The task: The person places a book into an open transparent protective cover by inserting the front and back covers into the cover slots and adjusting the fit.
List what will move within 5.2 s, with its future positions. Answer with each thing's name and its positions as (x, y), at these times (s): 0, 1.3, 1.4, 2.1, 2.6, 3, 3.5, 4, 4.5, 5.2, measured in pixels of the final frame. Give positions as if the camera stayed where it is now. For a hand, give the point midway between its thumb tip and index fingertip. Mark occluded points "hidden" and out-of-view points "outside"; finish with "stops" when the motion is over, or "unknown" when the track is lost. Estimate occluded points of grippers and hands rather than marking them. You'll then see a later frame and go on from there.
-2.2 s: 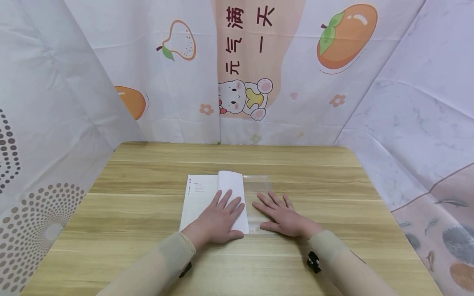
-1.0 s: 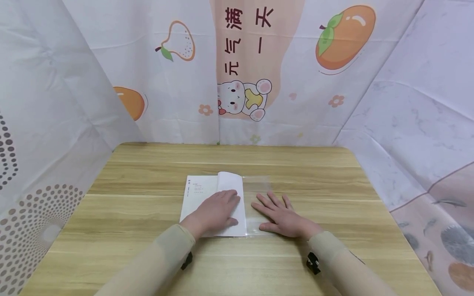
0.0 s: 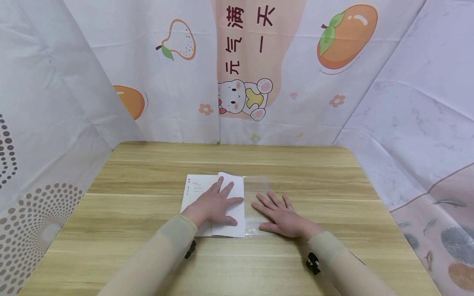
left hand: (244, 213) (246, 210) (247, 209) (239, 202) (237, 206) (236, 202) (238, 202) stops

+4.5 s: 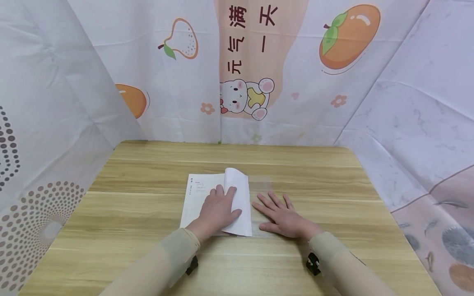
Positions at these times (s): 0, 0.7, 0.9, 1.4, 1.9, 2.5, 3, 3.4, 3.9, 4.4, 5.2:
left hand: (241, 201) (242, 201) (242, 201) (243, 201) (243, 202) (242, 204) (242, 205) (242, 206) (239, 213) (239, 222) (241, 219)

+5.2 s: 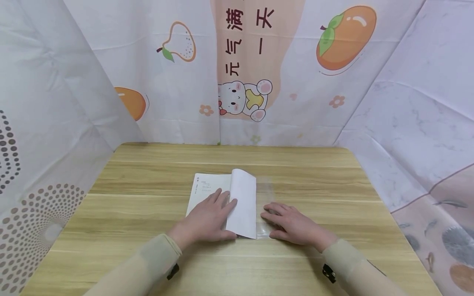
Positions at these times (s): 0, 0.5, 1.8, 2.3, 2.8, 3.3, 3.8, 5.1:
left hand: (240, 220) (243, 219) (245, 219) (246, 219) (247, 219) (248, 220) stops

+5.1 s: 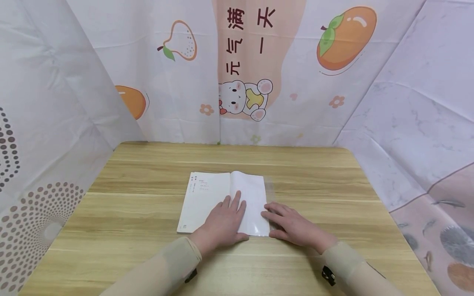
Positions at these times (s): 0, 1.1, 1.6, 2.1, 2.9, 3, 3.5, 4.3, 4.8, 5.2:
left hand: (251, 222) (244, 212) (242, 216) (243, 217) (244, 219) (244, 219) (245, 221) (248, 230) (245, 229) (244, 232)

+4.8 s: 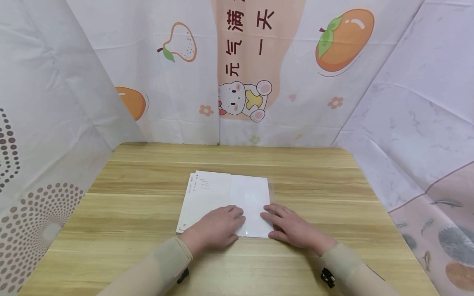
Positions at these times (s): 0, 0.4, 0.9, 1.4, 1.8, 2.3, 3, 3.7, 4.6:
orange book with white pages: (226, 204) (226, 203) (226, 204) (227, 203) (227, 203) (229, 203) (236, 203) (244, 202) (252, 201)
transparent book cover: (268, 202) (268, 202) (267, 203) (267, 203) (267, 202) (271, 201) (276, 199) (282, 196) (283, 190)
left hand: (244, 230) (243, 232) (242, 230) (243, 228) (243, 228) (244, 230) (251, 232) (234, 222) (227, 218)
right hand: (269, 226) (269, 225) (270, 218) (269, 224) (273, 218) (280, 205) (284, 210) (291, 206) (293, 199)

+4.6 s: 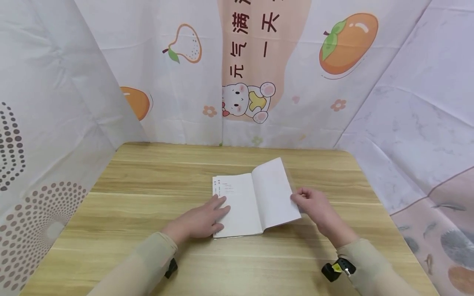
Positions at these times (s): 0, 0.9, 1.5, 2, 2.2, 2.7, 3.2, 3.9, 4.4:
orange book with white pages: (255, 202) (245, 201) (242, 202) (239, 202) (237, 202) stops
transparent book cover: (286, 191) (269, 191) (261, 194) (255, 195) (252, 196) (247, 200) (245, 202) (239, 204) (240, 204)
right hand: (296, 200) (276, 205) (266, 207) (259, 203) (255, 205) (252, 209) (248, 213) (244, 224) (244, 227)

